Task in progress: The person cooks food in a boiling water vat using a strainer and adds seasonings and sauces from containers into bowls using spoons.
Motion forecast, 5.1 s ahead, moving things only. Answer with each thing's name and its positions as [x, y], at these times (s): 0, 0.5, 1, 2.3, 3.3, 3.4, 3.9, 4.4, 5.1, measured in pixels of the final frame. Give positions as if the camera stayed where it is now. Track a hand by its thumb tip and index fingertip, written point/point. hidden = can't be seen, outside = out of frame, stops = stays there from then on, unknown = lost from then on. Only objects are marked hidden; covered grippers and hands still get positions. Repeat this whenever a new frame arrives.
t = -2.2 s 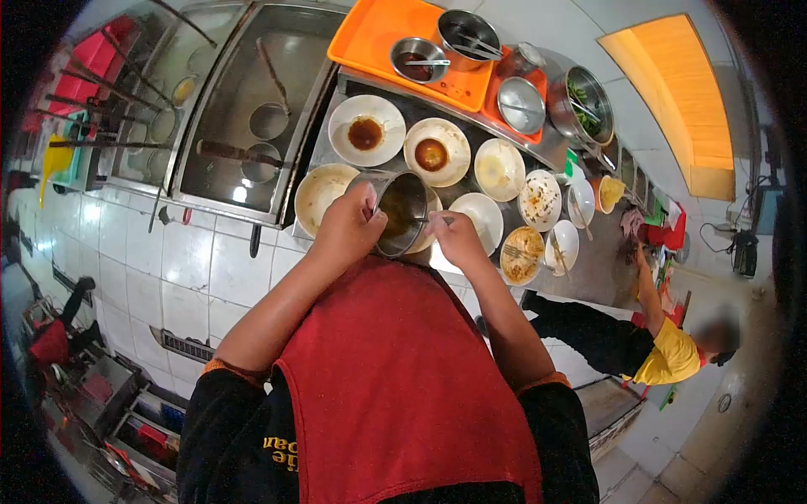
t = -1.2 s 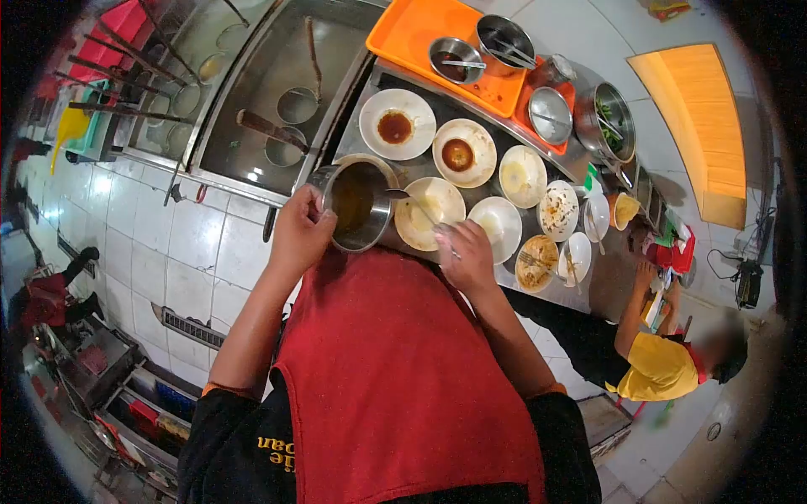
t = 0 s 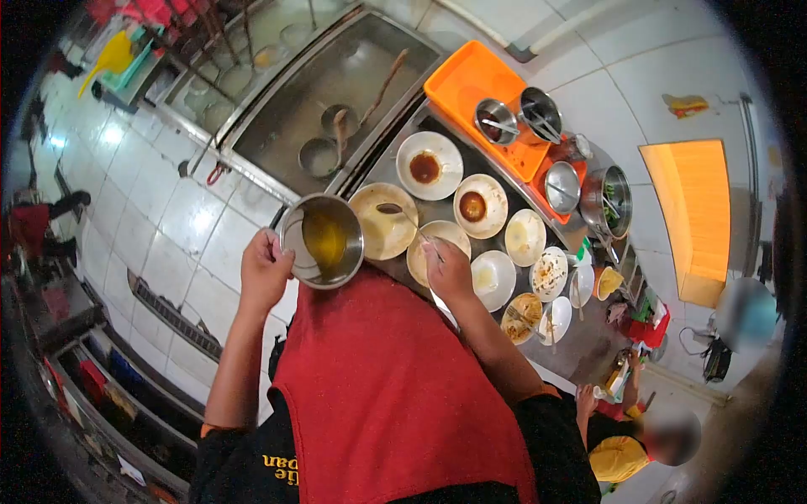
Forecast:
steel pot of yellow oil: [320, 241] [427, 184] [495, 60] [492, 71] stops
metal oil ladle: [403, 217] [418, 187] [504, 59] [494, 62] stops
metal seasoning shaker: [574, 149] [574, 149] [574, 149] [621, 253] [515, 295] [514, 291] [453, 267] [472, 279] [437, 236]
left hand: [293, 248]/[280, 249] [399, 182]/[392, 177] [480, 59]/[478, 57] [254, 355]/[257, 358] [244, 316]/[245, 316] [244, 304]/[245, 302] [244, 322]/[246, 322] [235, 332]/[238, 331] [235, 309]/[239, 308]
right hand: [425, 245]/[425, 240] [496, 258]/[489, 264] [542, 300]/[533, 300] [610, 253]/[623, 230] [504, 305]/[526, 286] [503, 307]/[525, 287] [461, 290]/[480, 262] [447, 290]/[468, 261] [428, 258]/[441, 222]

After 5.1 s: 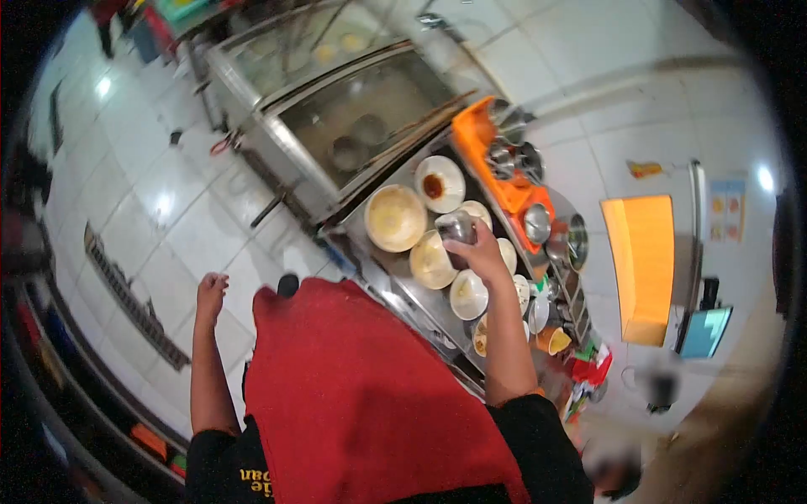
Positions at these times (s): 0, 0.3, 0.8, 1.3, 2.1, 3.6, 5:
metal seasoning shaker: [456, 231] [580, 234] [567, 195] [560, 198] stops
small metal seasoning spoon: [536, 225] [536, 225] [536, 225] [535, 225] [531, 225] [519, 271] [537, 227]
left hand: [223, 276]/[226, 277] [341, 218]/[341, 212] [395, 198]/[374, 193] [393, 198]/[373, 192] [290, 261]/[279, 242] [284, 297]/[276, 292] [323, 278]/[314, 271]
right hand: [452, 244]/[462, 220] [580, 236]/[593, 225] [559, 193]/[571, 197] [543, 229]/[543, 230] [543, 228]/[540, 227] [531, 271]/[531, 272] [547, 233]/[546, 233]

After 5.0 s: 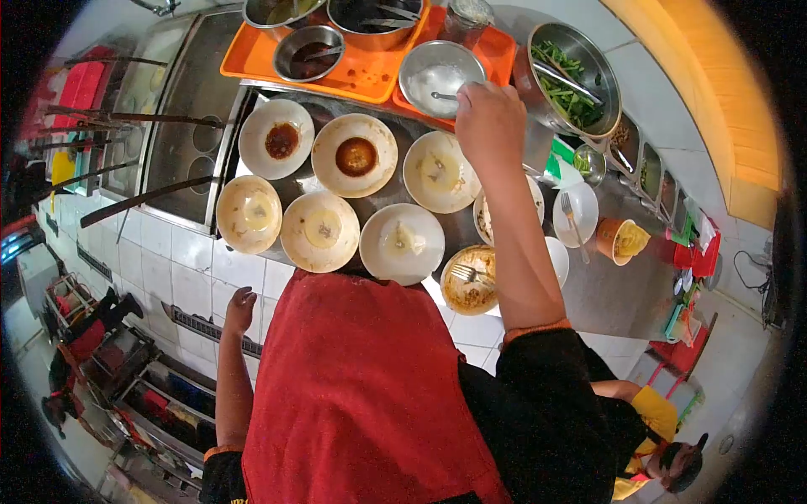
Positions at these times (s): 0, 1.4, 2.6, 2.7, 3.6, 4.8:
steel pot of dark sauce: [375, 15] [375, 15] [375, 15] [375, 15] outside [354, 207]
small metal sauce ladle: [397, 11] [397, 11] [397, 11] [397, 11] outside [363, 206]
metal sauce ladle with wide flat handle: [388, 23] [388, 23] [388, 23] [388, 23] [407, 13] [340, 233]
left hand: [253, 293]/[250, 286] [259, 319]/[256, 316] [265, 313]/[266, 316] [261, 309]/[262, 312] [179, 238]/[166, 221] [336, 237]/[309, 179]
right hand: [465, 98]/[469, 98] [447, 86]/[452, 85] [416, 24]/[425, 26] outside outside [362, 227]/[377, 226]

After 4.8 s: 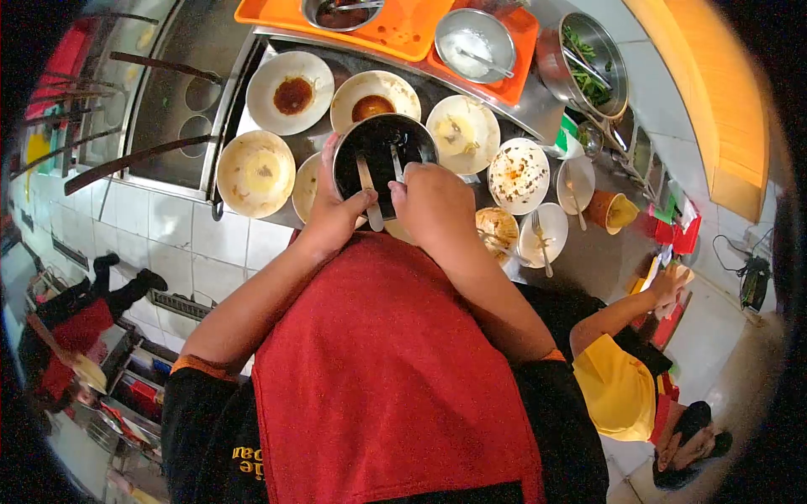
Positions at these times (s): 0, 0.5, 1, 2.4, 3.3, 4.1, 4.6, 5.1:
steel pot of dark sauce: [385, 164] [390, 161] [397, 147] [383, 160] [335, 191] [325, 224] [309, 223] [300, 228]
small metal sauce ladle: [396, 163] [431, 173] [482, 145] hidden [359, 216] [334, 257] [317, 255] [313, 261]
metal sauce ladle with wide flat handle: [368, 190] [371, 182] [382, 171] [403, 170] [435, 211] [344, 254] [330, 240] [307, 253]
left hand: [372, 194]/[339, 132] [378, 187]/[345, 130] [390, 173]/[360, 123] [358, 171]/[335, 146] [297, 196]/[295, 170] [287, 232]/[277, 194] [260, 233]/[263, 202] [253, 239]/[257, 209]
right hand: [401, 183]/[415, 183] [446, 175]/[451, 177] [501, 169]/[500, 175] [414, 187]/[424, 188] [452, 234]/[458, 234] [349, 260]/[356, 258] [359, 258]/[363, 255] [326, 269]/[334, 267]

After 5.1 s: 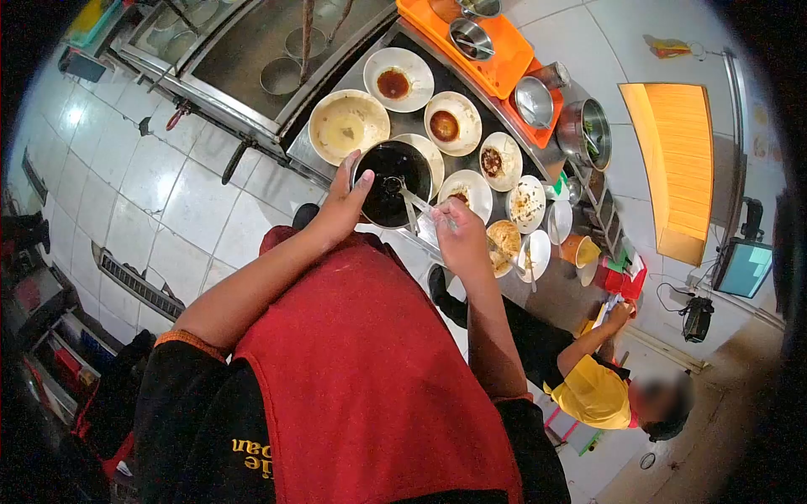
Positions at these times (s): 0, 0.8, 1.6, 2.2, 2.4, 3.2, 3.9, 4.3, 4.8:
steel pot of dark sauce: [391, 183] [352, 178] [376, 179] [381, 186] [383, 190] [379, 197] [372, 186] [358, 183] [287, 185]
small metal sauce ladle: [409, 208] [371, 199] [393, 205] [392, 187] [390, 203] [379, 192] [388, 195] [388, 179] [373, 129]
metal sauce ladle with wide flat handle: [411, 197] [429, 182] [393, 186] [374, 196] [375, 201] [377, 214] [373, 208] [367, 205] [308, 202]
left hand: [369, 167]/[358, 151] [326, 162]/[320, 146] [350, 161]/[342, 144] [355, 175]/[345, 153] [356, 182]/[345, 155] [354, 183]/[349, 160] [358, 179]/[342, 152] [331, 168]/[325, 149] [249, 178]/[254, 162]
right hand: [436, 210]/[438, 212] [450, 206]/[449, 207] [422, 201]/[424, 204] [399, 196]/[408, 201] [393, 195]/[402, 199] [399, 203]/[404, 205] [402, 198]/[406, 197] [410, 190]/[409, 189] [389, 137]/[391, 139]

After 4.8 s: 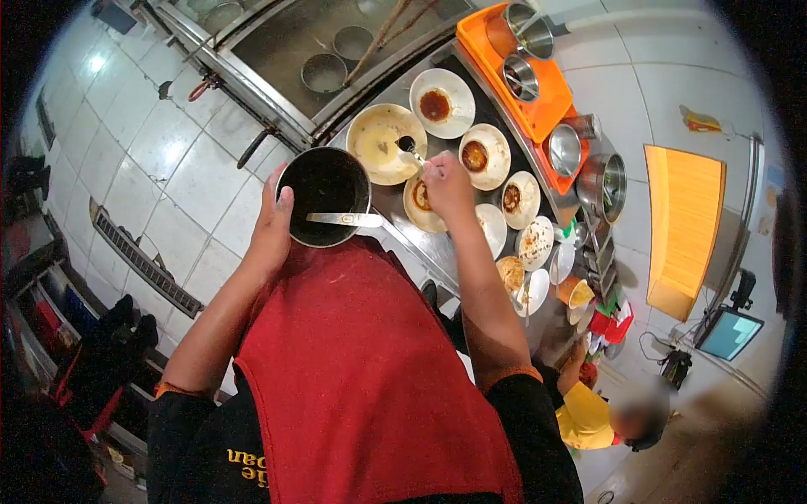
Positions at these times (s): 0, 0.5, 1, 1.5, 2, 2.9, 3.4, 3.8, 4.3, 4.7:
small metal seasoning spoon: [562, 156] [562, 156] [566, 158] [538, 145] [544, 157] [556, 166] [561, 161] [564, 156] hidden hidden
steel pot of dark sauce: [323, 197] [345, 193] [492, 120] [560, 71] [550, 72] [561, 85] stops
small metal sauce ladle: [414, 152] [419, 154] [510, 130] [571, 76] [561, 72] [567, 83] stops
metal sauce ladle with wide flat handle: [343, 219] [371, 213] [509, 145] [573, 88] [564, 83] [571, 93] stops
left hand: [287, 183]/[290, 164] [322, 181]/[317, 163] [525, 112]/[516, 121] [585, 80]/[573, 78] [574, 79]/[562, 76] [596, 104]/[565, 94] [405, 140]/[402, 142] [371, 245]/[345, 237] [316, 245]/[298, 239] [258, 190]/[254, 195]
right hand: [429, 164]/[429, 165] [459, 176]/[458, 175] [593, 182]/[587, 180] [574, 168]/[571, 165] [583, 168]/[578, 168] [583, 174]/[577, 174] [487, 145]/[484, 145] [583, 153]/[587, 150] [540, 87]/[545, 90] [559, 88]/[559, 91]

